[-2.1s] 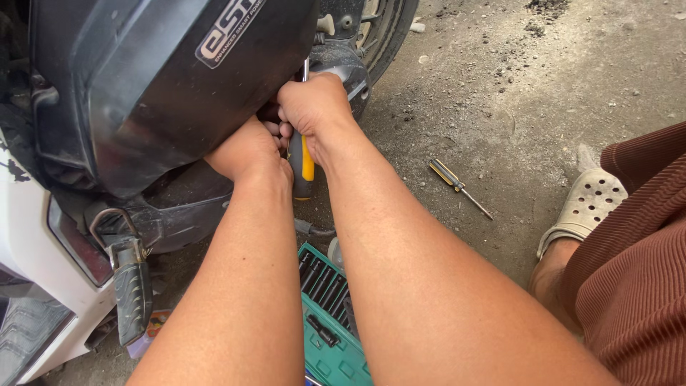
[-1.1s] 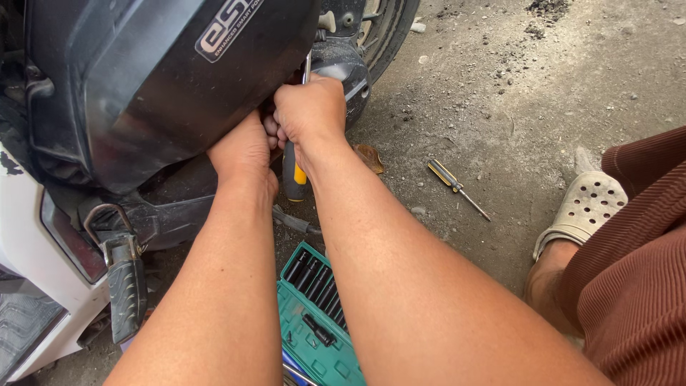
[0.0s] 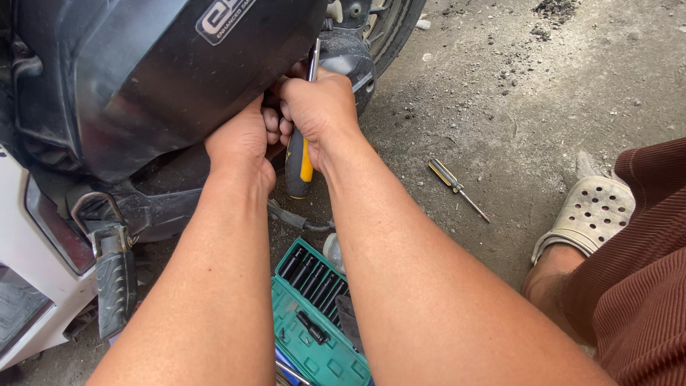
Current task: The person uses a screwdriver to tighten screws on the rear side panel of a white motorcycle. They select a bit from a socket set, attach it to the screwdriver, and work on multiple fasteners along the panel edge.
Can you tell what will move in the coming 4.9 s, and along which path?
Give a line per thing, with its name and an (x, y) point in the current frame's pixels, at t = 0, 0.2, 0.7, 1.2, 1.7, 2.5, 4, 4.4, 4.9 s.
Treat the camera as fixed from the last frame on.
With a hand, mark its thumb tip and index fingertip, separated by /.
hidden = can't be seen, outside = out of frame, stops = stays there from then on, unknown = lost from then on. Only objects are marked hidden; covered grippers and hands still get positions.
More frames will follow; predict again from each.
gray and yellow screwdriver: (300, 145) (296, 146) (297, 152) (295, 152) (303, 145) (303, 143) (331, 179) (328, 197) (326, 189)
left hand: (263, 76)/(271, 98) (260, 76)/(262, 90) (261, 78)/(259, 84) (258, 74)/(255, 81) (248, 76)/(247, 82) (253, 79)/(251, 80) (256, 89)/(269, 103) (254, 88)/(262, 91) (241, 77)/(241, 79)
right hand: (281, 85)/(276, 88) (284, 85)/(278, 86) (277, 75)/(271, 85) (276, 73)/(272, 85) (284, 81)/(280, 87) (281, 82)/(274, 82) (332, 72)/(318, 109) (280, 92)/(279, 80) (275, 88)/(277, 83)

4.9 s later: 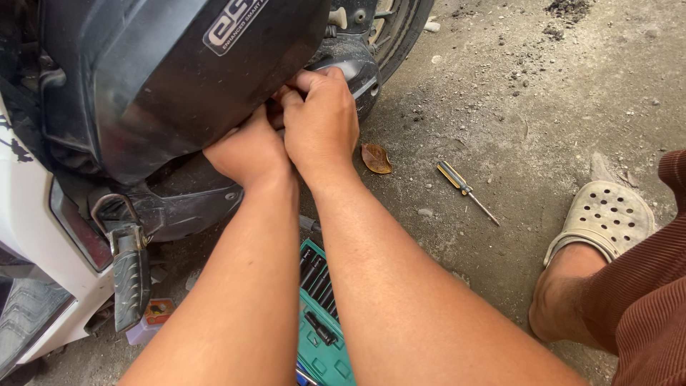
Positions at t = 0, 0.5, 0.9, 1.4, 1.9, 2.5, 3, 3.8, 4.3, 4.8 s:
gray and yellow screwdriver: (333, 187) (330, 179) (329, 173) (339, 177) hidden hidden hidden hidden hidden hidden
left hand: (248, 81)/(249, 82) (242, 78)/(245, 82) (256, 76)/(260, 81) (252, 86)/(262, 88) (248, 82)/(260, 85) (255, 76)/(267, 81) (255, 78)/(259, 83) (254, 71)/(235, 74) (260, 75)/(247, 74) (272, 85)/(260, 84)
right hand: (281, 89)/(283, 84) (291, 73)/(292, 70) (287, 69)/(281, 63) (283, 85)/(281, 74) (291, 93)/(291, 84) (291, 82)/(294, 72) (276, 93)/(277, 89) (282, 92)/(277, 85) (291, 89)/(291, 77) (294, 90)/(295, 83)

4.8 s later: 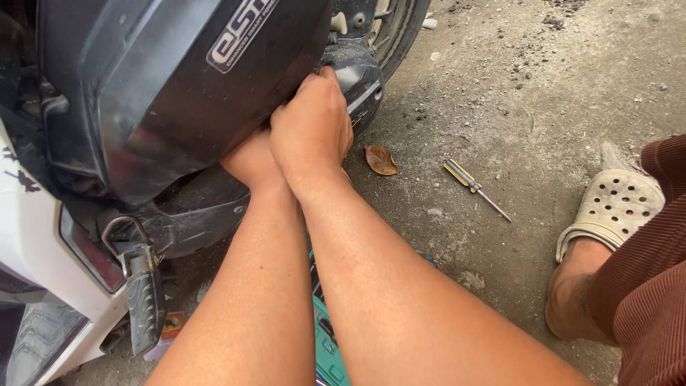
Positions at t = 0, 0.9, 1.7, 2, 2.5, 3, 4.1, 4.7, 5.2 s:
gray and yellow screwdriver: hidden (346, 168) (348, 171) (364, 164) (365, 161) (365, 158) hidden (338, 144) (332, 149)
left hand: (267, 96)/(255, 96) (264, 96)/(259, 93) (260, 95)/(265, 102) (253, 95)/(261, 105) (256, 100)/(257, 105) (284, 106)/(268, 85) (266, 116)/(260, 90) (255, 128)/(247, 92) (251, 129)/(242, 92)
right hand: (290, 100)/(291, 93) (292, 90)/(298, 87) (285, 87)/(295, 75) (296, 85)/(303, 63) (295, 78)/(310, 58) (291, 76)/(304, 52) (291, 89)/(298, 66) (353, 72)/(334, 85) (302, 122)/(316, 116)

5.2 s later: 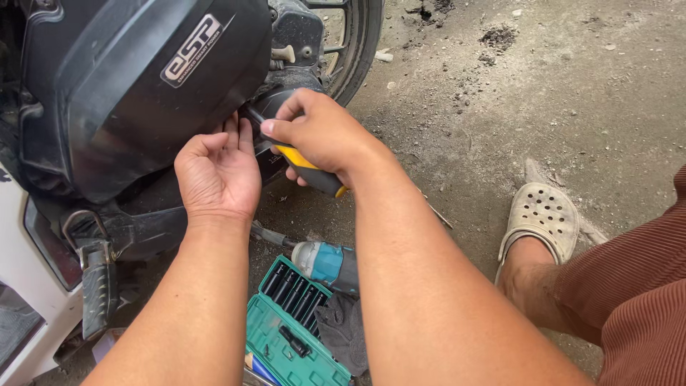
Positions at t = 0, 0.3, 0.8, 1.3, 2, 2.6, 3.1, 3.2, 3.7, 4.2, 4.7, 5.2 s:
gray and yellow screwdriver: (289, 153) (266, 160) (270, 158) (266, 153) (268, 155) (267, 157) (269, 137) (270, 156) (255, 152) (255, 165) (248, 167) (228, 175)
left hand: (222, 138)/(216, 108) (223, 131)/(214, 105) (221, 126)/(215, 103) (225, 124)/(219, 105) (214, 107)/(214, 110) (217, 105)/(222, 103) (216, 108)/(218, 103) (213, 108)/(215, 104) (227, 117)/(239, 114) (234, 119)/(238, 112) (245, 133)/(255, 118) (239, 132)/(244, 118)
right hand: (262, 130)/(277, 126) (246, 146)/(250, 133) (251, 143)/(257, 133) (250, 135)/(252, 140) (253, 138)/(254, 134) (253, 138)/(253, 133) (264, 145)/(264, 119) (255, 142)/(259, 122) (255, 123)/(242, 133) (254, 167)/(296, 155) (251, 152)/(238, 177) (224, 184)/(245, 176)

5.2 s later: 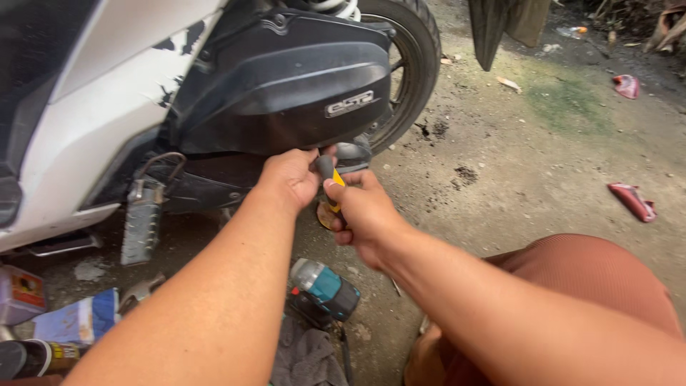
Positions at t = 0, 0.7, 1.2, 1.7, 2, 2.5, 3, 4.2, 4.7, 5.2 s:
left hand: (316, 143)/(320, 135) (315, 147)/(317, 139) (311, 142)/(305, 133) (315, 144)/(311, 139) (318, 145)/(312, 136) (312, 144)/(303, 134) (315, 145)/(319, 140) (329, 146)/(331, 139) (329, 143)/(335, 141) (333, 139)/(334, 131)
right hand: (328, 182)/(337, 184) (348, 170)/(332, 188) (352, 185)/(337, 197) (333, 187)/(337, 191) (343, 190)/(336, 207) (341, 184)/(343, 197) (356, 184)/(337, 197) (346, 187)/(346, 195) (315, 179)/(327, 192) (356, 170)/(336, 196)

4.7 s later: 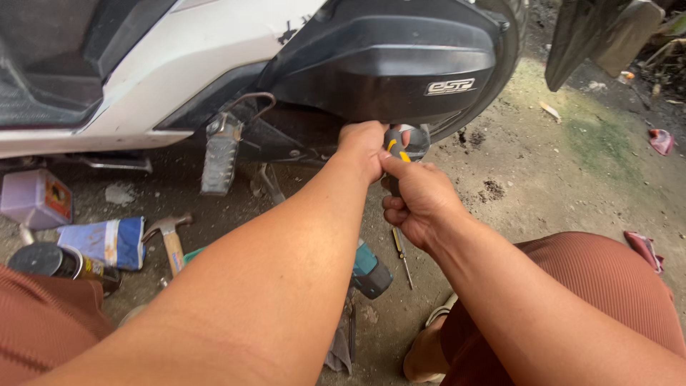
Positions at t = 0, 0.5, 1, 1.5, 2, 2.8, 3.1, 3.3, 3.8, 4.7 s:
left hand: (387, 119)/(392, 118) (393, 116)/(393, 108) (383, 114)/(381, 108) (388, 108)/(380, 99) (385, 122)/(392, 114) (383, 124)/(380, 103) (394, 125)/(393, 109) (399, 134)/(393, 106) (393, 119)/(391, 116) (395, 123)/(391, 117)
right hand: (382, 148)/(390, 164) (415, 151)/(392, 171) (403, 160)/(396, 155) (407, 153)/(395, 150) (414, 160)/(398, 155) (422, 159)/(395, 167) (401, 158)/(399, 163) (425, 164)/(396, 170) (412, 153)/(398, 157) (409, 146)/(399, 163)

